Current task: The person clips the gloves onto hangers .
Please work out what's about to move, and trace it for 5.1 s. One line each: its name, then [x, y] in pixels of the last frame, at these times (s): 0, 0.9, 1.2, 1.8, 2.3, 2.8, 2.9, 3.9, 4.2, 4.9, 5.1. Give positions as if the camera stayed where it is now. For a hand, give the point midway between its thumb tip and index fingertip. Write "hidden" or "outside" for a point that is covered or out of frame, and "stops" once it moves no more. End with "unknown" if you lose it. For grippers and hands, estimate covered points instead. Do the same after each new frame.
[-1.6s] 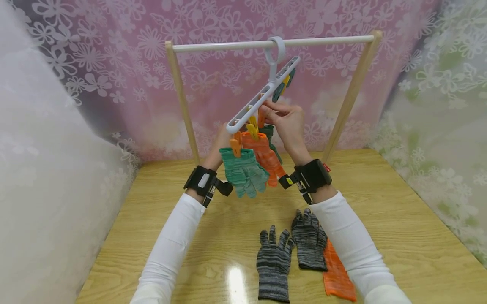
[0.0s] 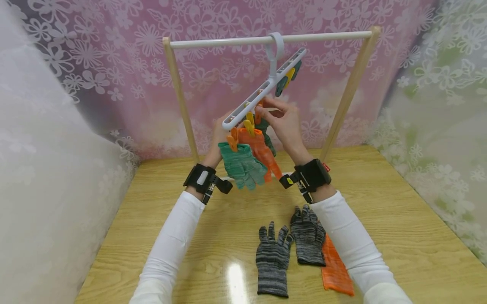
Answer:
left hand: [249, 120] [206, 133] [213, 134] [275, 122] [283, 108] [293, 94] [298, 90] [311, 94] [309, 98] [310, 101] [305, 102]
right hand: [263, 104] [272, 116] [266, 125] [264, 138] [266, 145] [286, 145] [291, 145] [305, 151] [304, 155] [270, 205] [260, 236]

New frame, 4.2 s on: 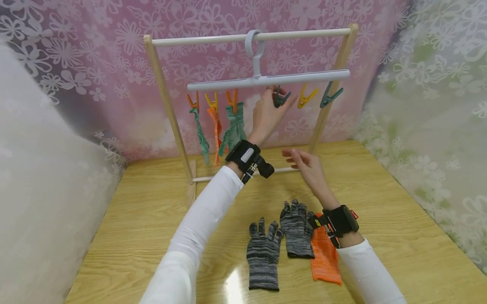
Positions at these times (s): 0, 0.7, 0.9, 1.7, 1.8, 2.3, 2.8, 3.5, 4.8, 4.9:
gray striped knit glove: [263, 255] [263, 255] [263, 256] [263, 258] [262, 257] [255, 243] [252, 224] [247, 190] [259, 155] [260, 155]
left hand: [293, 96] [293, 99] [289, 100] [276, 103] [275, 103] [270, 102] [267, 101] stops
right hand: [290, 152] [258, 203] [249, 234] [255, 265] [255, 264] [248, 245] [243, 214] [251, 176] [267, 140] [267, 136]

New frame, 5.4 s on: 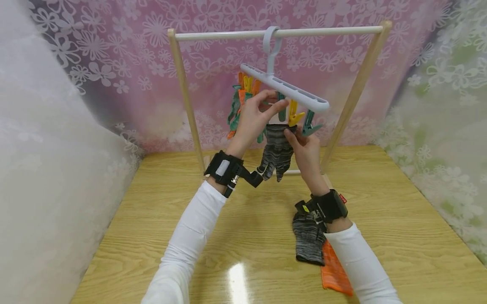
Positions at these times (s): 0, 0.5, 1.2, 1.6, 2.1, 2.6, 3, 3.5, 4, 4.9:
gray striped knit glove: [278, 150] [274, 144] [273, 142] [271, 142] [274, 144] stops
left hand: [287, 101] [285, 100] [284, 100] [282, 100] [285, 108] [273, 113] [270, 107] [300, 113] [298, 113] [292, 117]
right hand: [292, 134] [290, 126] [289, 115] [290, 114] [291, 132] [297, 149] [292, 148] [290, 158] [292, 169] [303, 244]

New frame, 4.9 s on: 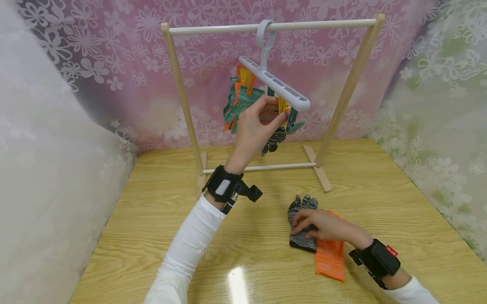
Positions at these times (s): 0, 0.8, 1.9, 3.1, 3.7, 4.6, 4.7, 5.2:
gray striped knit glove: [304, 223] [294, 203] [293, 196] [290, 186] [288, 174] [282, 155] [282, 154] [281, 149]
orange knit glove: [330, 248] [298, 233] [289, 220] stops
right hand: [301, 234] [287, 209] [275, 196] [284, 170] [291, 155] [292, 135] [292, 133] [294, 128]

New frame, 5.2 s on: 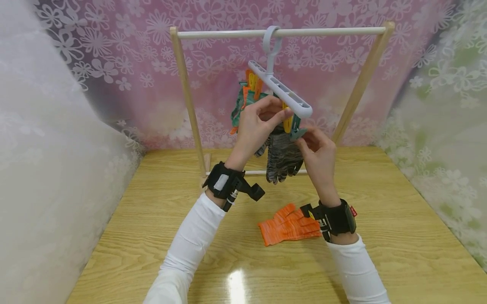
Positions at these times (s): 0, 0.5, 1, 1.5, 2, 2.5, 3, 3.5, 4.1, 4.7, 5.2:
gray striped knit glove: [285, 155] [285, 154] [287, 156] [289, 157] [288, 158] [290, 156] [288, 158] [289, 161] [289, 143] stops
left hand: [292, 111] [292, 111] [293, 112] [293, 115] [292, 118] [279, 111] [300, 122] [312, 129] [310, 130] stops
right hand: [299, 133] [300, 128] [302, 125] [302, 127] [299, 143] [299, 160] [295, 165] [294, 173] [290, 192] [273, 221] [269, 221]

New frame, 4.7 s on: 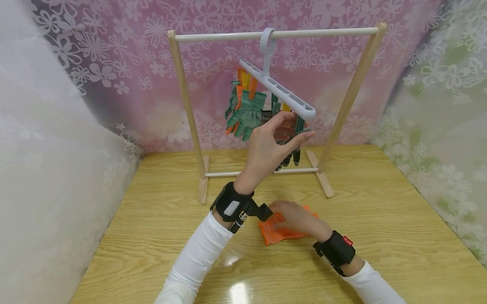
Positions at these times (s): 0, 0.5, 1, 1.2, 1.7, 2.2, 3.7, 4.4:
orange knit glove: [288, 225] [289, 224] [288, 220] [288, 221] [284, 220] [282, 196] [292, 169] [295, 167]
right hand: [272, 220] [268, 220] [265, 219] [266, 221] [268, 199] [284, 178] [304, 144] [306, 140]

